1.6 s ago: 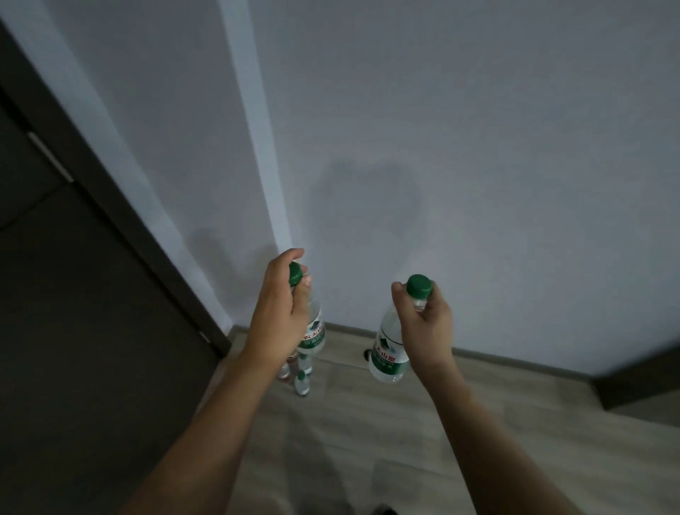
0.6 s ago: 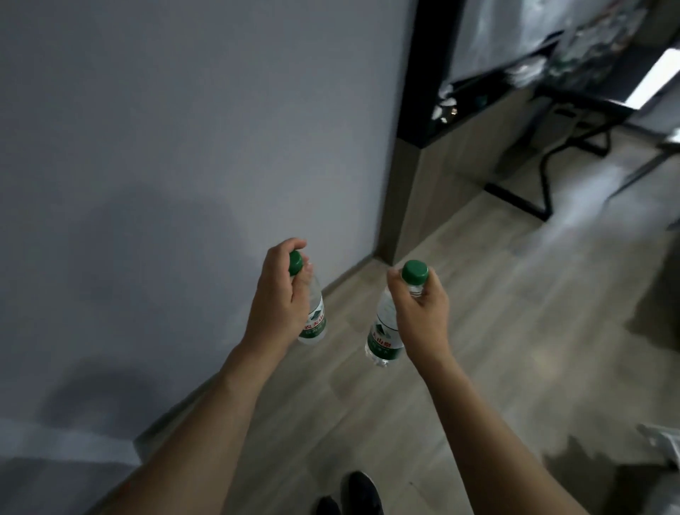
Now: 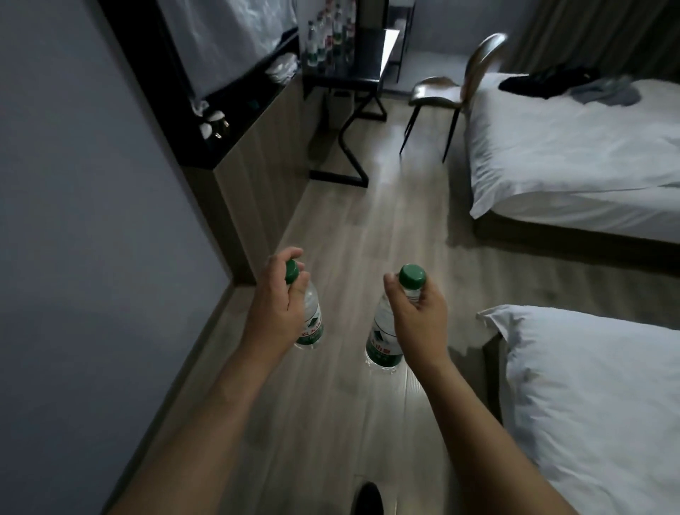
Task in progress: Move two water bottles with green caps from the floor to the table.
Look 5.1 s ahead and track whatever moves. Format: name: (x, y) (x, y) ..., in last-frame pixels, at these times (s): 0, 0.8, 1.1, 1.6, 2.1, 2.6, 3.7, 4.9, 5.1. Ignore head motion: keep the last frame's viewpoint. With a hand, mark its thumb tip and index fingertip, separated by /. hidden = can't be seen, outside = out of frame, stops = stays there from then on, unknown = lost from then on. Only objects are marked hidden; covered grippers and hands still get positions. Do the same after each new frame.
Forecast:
green-capped water bottle: (305, 310) (370, 162) (389, 114) (429, 68) (439, 40) (433, 10) outside outside outside
green-capped water bottle: (391, 323) (426, 189) (438, 148) (462, 98) (464, 75) (456, 35) (462, 9) outside outside
left hand: (303, 273)/(305, 254) (370, 151)/(370, 140) (389, 107)/(390, 98) (419, 71)/(426, 55) (429, 42)/(433, 31) (428, 14)/(431, 5) outside outside outside
right hand: (387, 273)/(393, 287) (428, 150)/(433, 161) (442, 111)/(445, 121) (467, 68)/(468, 79) (468, 49)/(469, 56) (459, 10)/(460, 19) outside outside outside

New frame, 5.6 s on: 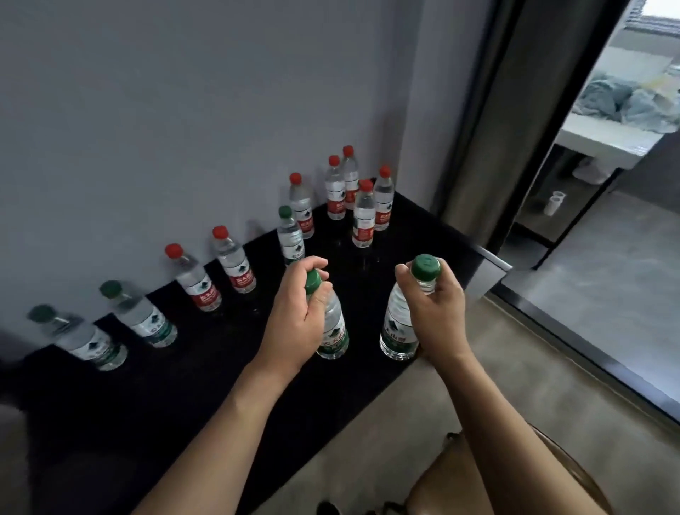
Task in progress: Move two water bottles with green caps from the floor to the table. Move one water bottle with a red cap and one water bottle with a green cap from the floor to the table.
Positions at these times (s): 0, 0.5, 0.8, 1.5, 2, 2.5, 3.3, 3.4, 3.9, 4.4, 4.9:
green-capped water bottle: (327, 317) (260, 296) (274, 258) (279, 249) (272, 257) (272, 257) hidden hidden hidden hidden hidden
green-capped water bottle: (405, 313) (311, 270) (317, 245) (316, 246) (318, 251) (318, 251) hidden hidden hidden hidden hidden
left hand: (327, 284)/(329, 263) (263, 277)/(259, 263) (276, 251)/(273, 244) (283, 252)/(282, 241) (282, 264)/(272, 236) (160, 332)/(134, 303) unknown
right hand: (400, 266)/(407, 275) (301, 237)/(306, 240) (306, 225)/(312, 223) (307, 234)/(313, 228) (308, 228)/(318, 212) (199, 274)/(186, 249) outside outside unknown

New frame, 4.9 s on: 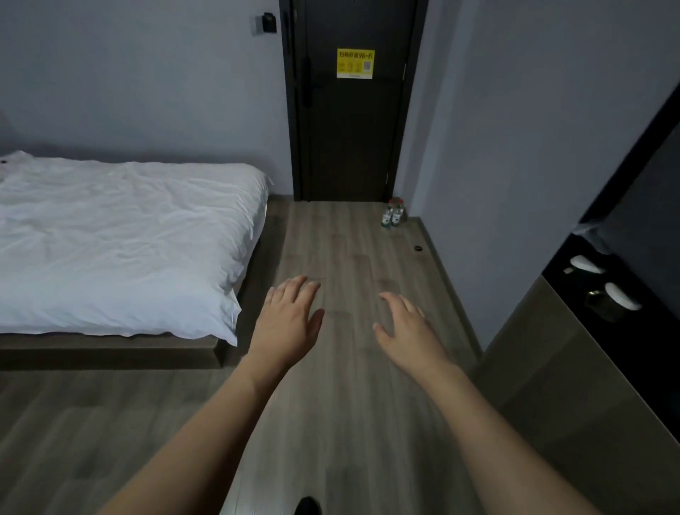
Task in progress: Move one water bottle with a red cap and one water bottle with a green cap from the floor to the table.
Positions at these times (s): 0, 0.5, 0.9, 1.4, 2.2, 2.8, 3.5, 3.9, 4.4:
left hand: (320, 311)/(314, 285) (303, 224)/(298, 211) (317, 180)/(314, 170) (326, 147)/(323, 139) (331, 112)/(330, 108) (347, 93)/(345, 90) (363, 92)/(363, 90) (382, 97)/(385, 95) (406, 110)/(412, 109)
right hand: (376, 323)/(383, 291) (341, 228)/(347, 211) (347, 184)/(353, 173) (350, 152)/(354, 145) (349, 119)/(353, 114) (365, 100)/(367, 96) (375, 99)/(380, 97) (390, 99)/(396, 98) (408, 114)/(417, 115)

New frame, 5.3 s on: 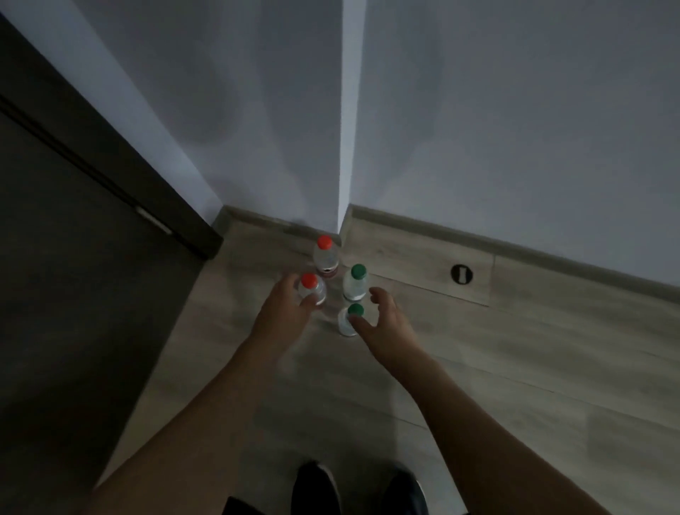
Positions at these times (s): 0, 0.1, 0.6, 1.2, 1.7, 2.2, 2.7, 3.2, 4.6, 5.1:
green-capped water bottle: (351, 320) (351, 320) (365, 324) hidden hidden hidden hidden hidden hidden hidden
left hand: (317, 296)/(306, 279) (322, 295)/(312, 276) (321, 282)/(316, 280) unknown

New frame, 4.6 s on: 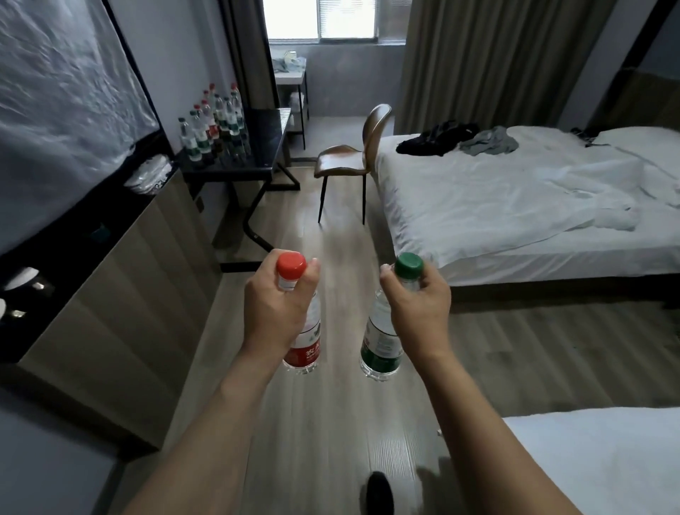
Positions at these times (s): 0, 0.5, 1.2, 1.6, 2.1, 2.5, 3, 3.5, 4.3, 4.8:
red-capped water bottle: (300, 316) (336, 195) (300, 128) (294, 123) (291, 95) (289, 80) (293, 76) (299, 69) (262, 70) (235, 91)
green-capped water bottle: (388, 323) (391, 210) (341, 141) (329, 130) (321, 102) (315, 86) (316, 80) (319, 73) (269, 74) (239, 92)
left hand: (311, 259)/(300, 273) (343, 155)/(333, 171) (305, 104)/(300, 114) (298, 104)/(294, 112) (293, 80)/(291, 85) (292, 68)/(290, 72) (296, 65)/(294, 69) (299, 59)/(297, 63) (256, 61)/(257, 65) (228, 82)/(228, 87)
right hand: (385, 267)/(392, 280) (388, 168)/(392, 176) (338, 111)/(340, 113) (325, 105)/(327, 108) (318, 81)/(319, 84) (311, 69)/(312, 68) (314, 64)/(314, 64) (317, 59)/(318, 61) (261, 65)/(263, 65) (230, 86)/(231, 86)

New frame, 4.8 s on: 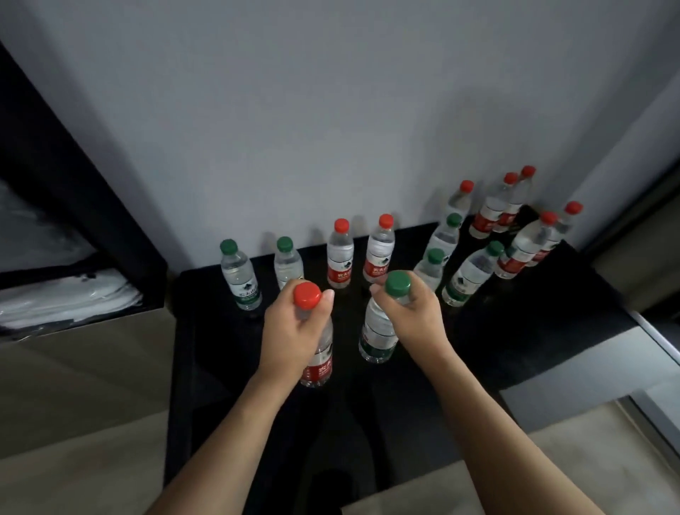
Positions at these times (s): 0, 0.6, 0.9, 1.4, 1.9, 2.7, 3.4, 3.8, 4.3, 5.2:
red-capped water bottle: (314, 338) (308, 289) (311, 290) (310, 298) (310, 298) hidden hidden hidden hidden hidden
green-capped water bottle: (382, 321) (355, 282) (356, 283) (358, 291) (358, 291) hidden hidden hidden hidden hidden
left hand: (330, 291)/(323, 300) (320, 276)/(316, 268) (321, 281)/(315, 271) (311, 290)/(284, 267) (138, 399)/(112, 376) unknown
right hand: (372, 286)/(378, 286) (348, 264)/(354, 258) (347, 268)/(354, 259) (355, 262)/(368, 239) (206, 339)/(196, 307) outside unknown

